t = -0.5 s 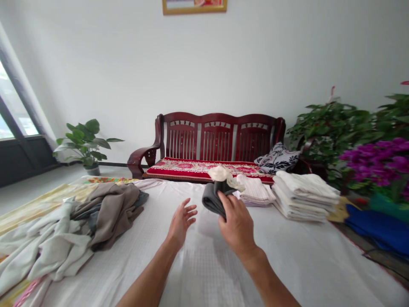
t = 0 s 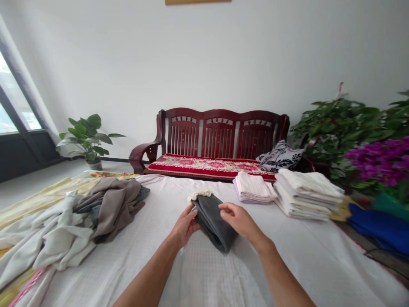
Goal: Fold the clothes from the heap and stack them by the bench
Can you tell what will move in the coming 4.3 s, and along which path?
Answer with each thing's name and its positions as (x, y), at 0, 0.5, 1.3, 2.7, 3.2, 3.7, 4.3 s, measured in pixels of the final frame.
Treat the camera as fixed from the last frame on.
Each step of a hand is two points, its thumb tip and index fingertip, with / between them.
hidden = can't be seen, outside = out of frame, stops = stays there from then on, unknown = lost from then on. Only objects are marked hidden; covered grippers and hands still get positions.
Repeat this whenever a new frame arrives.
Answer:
dark grey garment with cream lace trim: (213, 220) (212, 220) (217, 217) (256, 167) (257, 180) (255, 181) (253, 182)
left hand: (200, 209)/(200, 202) (202, 210)/(201, 204) (202, 209)/(204, 206) (203, 208)/(200, 200) (203, 208)/(200, 201) (201, 208)/(200, 201) (203, 216)/(202, 211)
right hand: (221, 214)/(217, 206) (220, 220)/(212, 209) (213, 220)/(203, 208) (260, 170)/(258, 171) (260, 176)/(260, 178) (259, 179)/(265, 174) (248, 180)/(248, 177)

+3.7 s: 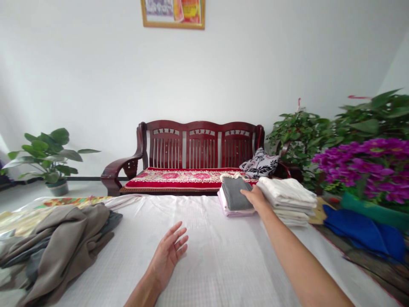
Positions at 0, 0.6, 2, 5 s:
dark grey trousers with cream cuffs: (33, 254) (33, 254) (33, 254) (195, 262)
brown garment: (70, 240) (70, 240) (79, 233) (151, 265)
left hand: (181, 232)/(180, 223) (184, 241)/(183, 235) (94, 224)/(99, 212) (188, 238)/(193, 217)
right hand: (241, 190)/(247, 183) (231, 192)/(231, 187) (207, 244)/(202, 242) (206, 233)/(196, 221)

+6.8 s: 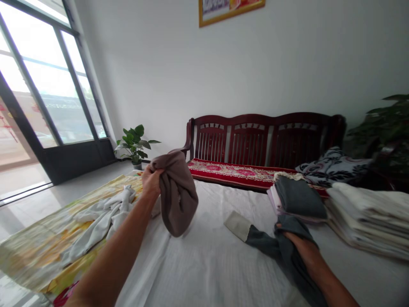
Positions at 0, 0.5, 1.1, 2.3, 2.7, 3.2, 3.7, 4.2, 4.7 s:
dark grey trousers with cream cuffs: (286, 243) (287, 243) (288, 243) hidden (234, 248) (239, 241) (192, 172) (251, 243) (260, 241)
brown garment: (176, 192) (131, 203) (120, 205) stops
light beige garment: (161, 199) (161, 199) (171, 194) (169, 213) (173, 209) stops
left hand: (163, 168)/(157, 167) (118, 197)/(113, 197) (172, 197)/(169, 196) (161, 194)/(165, 189) (196, 213)/(198, 212) (205, 210)/(205, 213) (180, 145)/(182, 139) (224, 218)/(230, 214) unknown

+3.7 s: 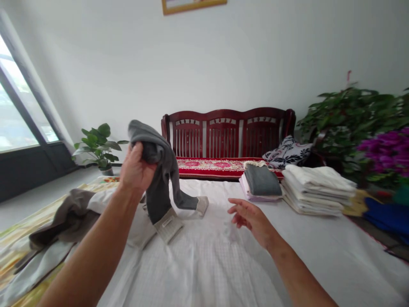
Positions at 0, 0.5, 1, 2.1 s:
dark grey trousers with cream cuffs: (160, 171) (224, 229) (233, 225) (239, 236)
left hand: (142, 143)/(144, 136) (200, 211)/(205, 207) unknown
right hand: (236, 205)/(229, 200) (254, 217)/(251, 215) (269, 214)/(262, 211) (287, 224)/(281, 222)

